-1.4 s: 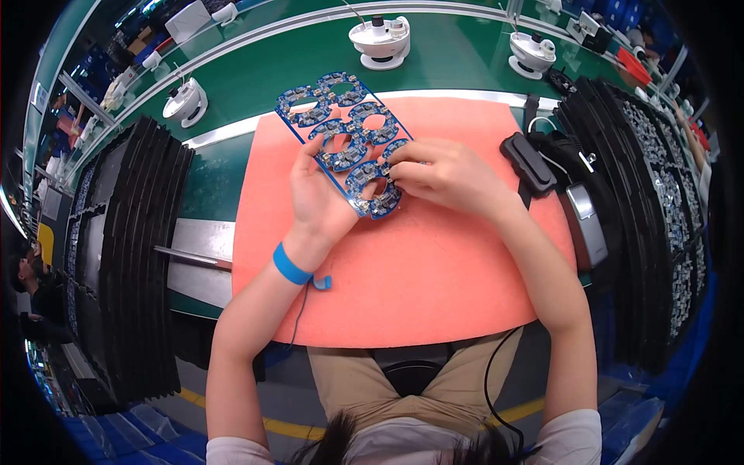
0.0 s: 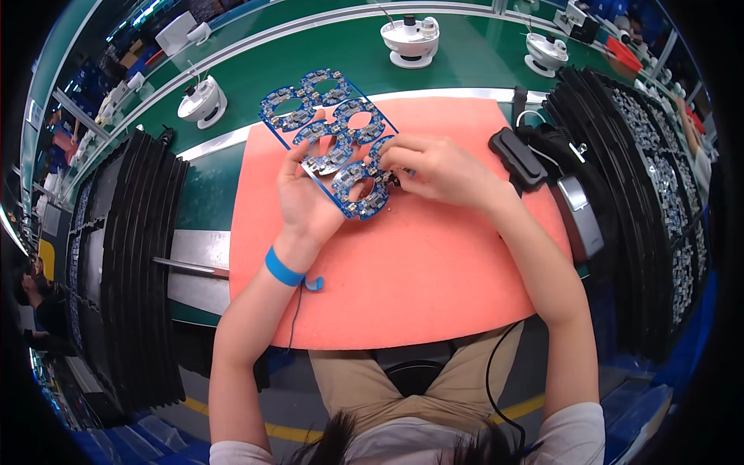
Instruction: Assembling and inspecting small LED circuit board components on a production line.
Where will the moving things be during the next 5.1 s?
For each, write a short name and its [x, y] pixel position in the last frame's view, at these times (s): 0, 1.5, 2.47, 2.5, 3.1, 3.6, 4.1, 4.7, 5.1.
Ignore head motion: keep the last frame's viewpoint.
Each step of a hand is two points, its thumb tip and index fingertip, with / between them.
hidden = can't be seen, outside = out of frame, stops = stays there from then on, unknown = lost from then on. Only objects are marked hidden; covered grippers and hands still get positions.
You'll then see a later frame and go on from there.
blue panel of six ring-shaped circuit boards: [332, 135] [340, 135] [336, 136] [336, 135] [337, 134] [339, 130] [343, 128] [360, 123] [305, 115]
left hand: [310, 142]/[325, 111] [306, 142]/[325, 110] [306, 141]/[325, 112] [305, 140]/[325, 112] [303, 138]/[323, 107] [309, 144]/[324, 109] [328, 152]/[331, 122] [278, 133]/[331, 110] [306, 142]/[335, 126]
right hand: [401, 174]/[395, 166] [418, 151]/[412, 141] [409, 169]/[404, 160] [409, 170]/[403, 163] [419, 156]/[414, 146] [426, 123]/[427, 126] [427, 106]/[408, 109] [446, 93]/[428, 95] [380, 64]/[361, 73]

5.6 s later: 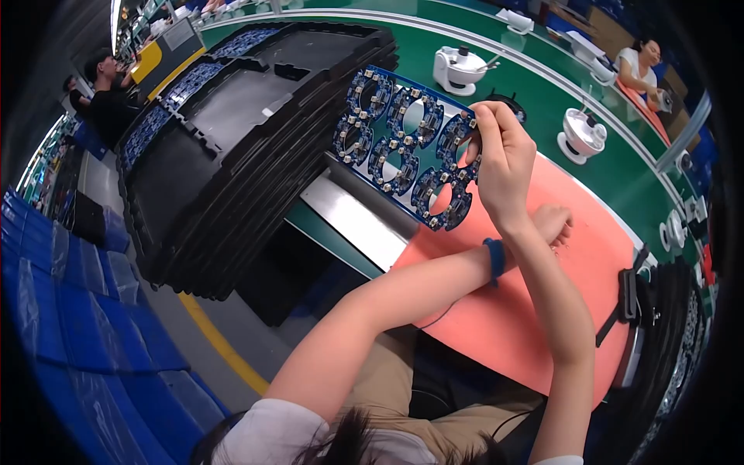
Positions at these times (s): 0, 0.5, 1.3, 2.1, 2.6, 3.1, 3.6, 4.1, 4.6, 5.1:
blue panel of six ring-shaped circuit boards: [403, 142] [379, 132] [617, 159] [569, 219] [441, 164] [391, 137] [383, 138] [375, 140] [413, 145] [532, 127]
thin blue circuit board edge strip: hidden hidden hidden [555, 231] [414, 214] hidden hidden hidden hidden hidden
left hand: [567, 216]/[567, 224] [574, 238]/[568, 239] [535, 173]/[554, 183] [575, 231]/[582, 201] [564, 259]/[573, 242] [564, 262]/[571, 246] unknown
right hand: [482, 108]/[466, 114] [451, 92]/[441, 95] [663, 212]/[659, 198] [588, 269]/[590, 259] [505, 156]/[506, 144] [435, 125]/[442, 117] [423, 125]/[430, 118] [416, 126]/[424, 120] [451, 122]/[449, 124] [578, 118]/[571, 120]

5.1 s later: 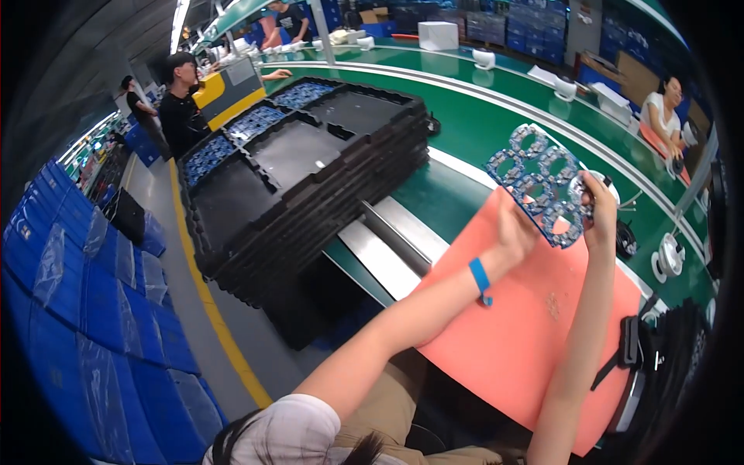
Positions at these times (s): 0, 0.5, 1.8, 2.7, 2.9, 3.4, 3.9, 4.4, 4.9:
blue panel of six ring-shaped circuit boards: [543, 186] [537, 199] [535, 193] [535, 193] [532, 192] [535, 205] [529, 210] stops
thin blue circuit board edge strip: hidden hidden [522, 231] [591, 213] [606, 222] [587, 276] [572, 283] [568, 294] [559, 312]
left hand: [509, 185]/[538, 178] [519, 200]/[528, 182] [525, 197]/[536, 182] [503, 178]/[520, 175] [509, 187]/[520, 173] [508, 195]/[524, 187] [506, 198]/[521, 192] stops
right hand: [585, 174]/[578, 177] [501, 195]/[502, 183] [549, 200]/[555, 200] [608, 248]/[609, 248] [626, 263]/[625, 259] [606, 304]/[606, 300] [599, 312]/[597, 307] [595, 323]/[594, 317] [589, 338]/[589, 333]

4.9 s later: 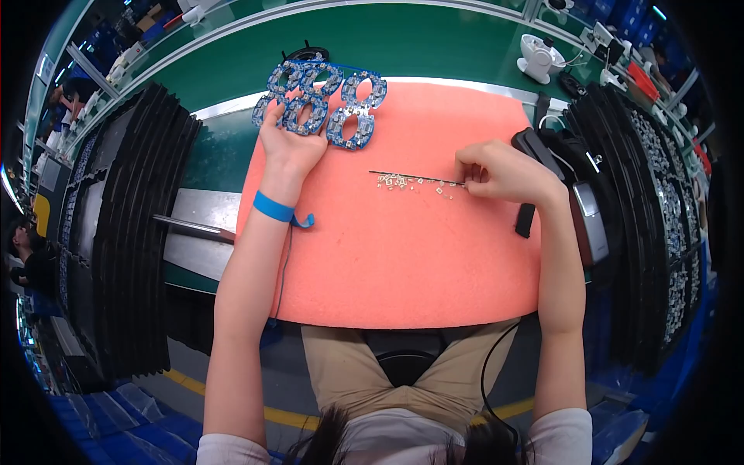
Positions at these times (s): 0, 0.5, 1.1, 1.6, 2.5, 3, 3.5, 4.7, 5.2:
thin blue circuit board edge strip: [416, 177] [415, 180] [413, 188] [409, 194] [406, 208] [402, 219] [399, 227] [397, 251] [395, 248]
pile of tiny pale scraps: [402, 183] [403, 186] [403, 192] [404, 201] [400, 214] [395, 224] [395, 241] [395, 256] [391, 256]
left hand: [283, 102]/[299, 86] [282, 101]/[299, 86] [280, 100]/[299, 87] [282, 100]/[300, 88] [295, 95]/[310, 87] stops
right hand: [476, 184]/[472, 178] [473, 191]/[472, 185] [472, 202]/[471, 194] [469, 208]/[467, 199] [468, 217]/[466, 209] [465, 225]/[462, 217] [463, 236]/[460, 227] [463, 251]/[454, 242] [459, 249]/[452, 239]

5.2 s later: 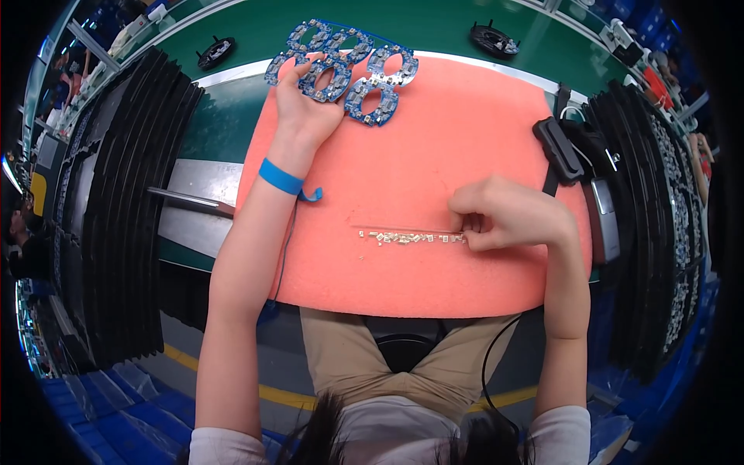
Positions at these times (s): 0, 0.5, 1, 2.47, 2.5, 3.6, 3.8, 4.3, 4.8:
blue panel of six ring-shaped circuit boards: [339, 66] [342, 66] [343, 64] [379, 84] [379, 84] [382, 84] stops
thin blue circuit board edge strip: [408, 229] [406, 239] [405, 249] [410, 246] [410, 245] [399, 275] [405, 269] [405, 274] [397, 284]
pile of tiny pale scraps: [405, 238] [406, 250] [404, 253] [403, 247] [403, 246] [390, 277] [392, 277] [390, 276] [391, 285]
left hand: [310, 63]/[325, 53] [311, 62]/[325, 53] [314, 61]/[327, 51] [356, 75]/[367, 64] [356, 75]/[368, 63] [360, 72]/[374, 61] [362, 71]/[377, 61] stops
right hand: [476, 235]/[469, 225] [475, 246]/[469, 234] [475, 255]/[468, 243] [474, 261]/[467, 255] [474, 261]/[466, 255] [468, 287]/[462, 282] [470, 286]/[466, 281] [471, 294]/[464, 288] [462, 299]/[454, 294]

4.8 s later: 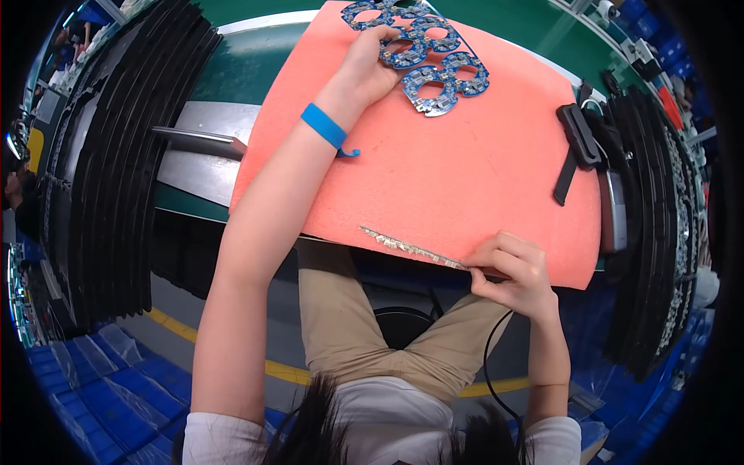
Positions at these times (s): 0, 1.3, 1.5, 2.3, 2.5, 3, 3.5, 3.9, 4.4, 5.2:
blue panel of six ring-shaped circuit boards: [417, 48] [418, 49] [418, 50] [423, 51] [421, 52] [443, 92] [489, 25] [188, 24] [152, 72] [146, 106]
thin blue circuit board edge strip: [414, 246] [407, 260] hidden hidden hidden hidden hidden hidden hidden hidden
left hand: [400, 32]/[415, 26] [401, 31]/[414, 25] [401, 31]/[415, 25] [401, 34]/[419, 31] [401, 36]/[418, 33] [424, 43]/[438, 62] outside/[423, 14] [427, 65]/[424, 53] [426, 71]/[424, 66] [427, 76]/[427, 62]

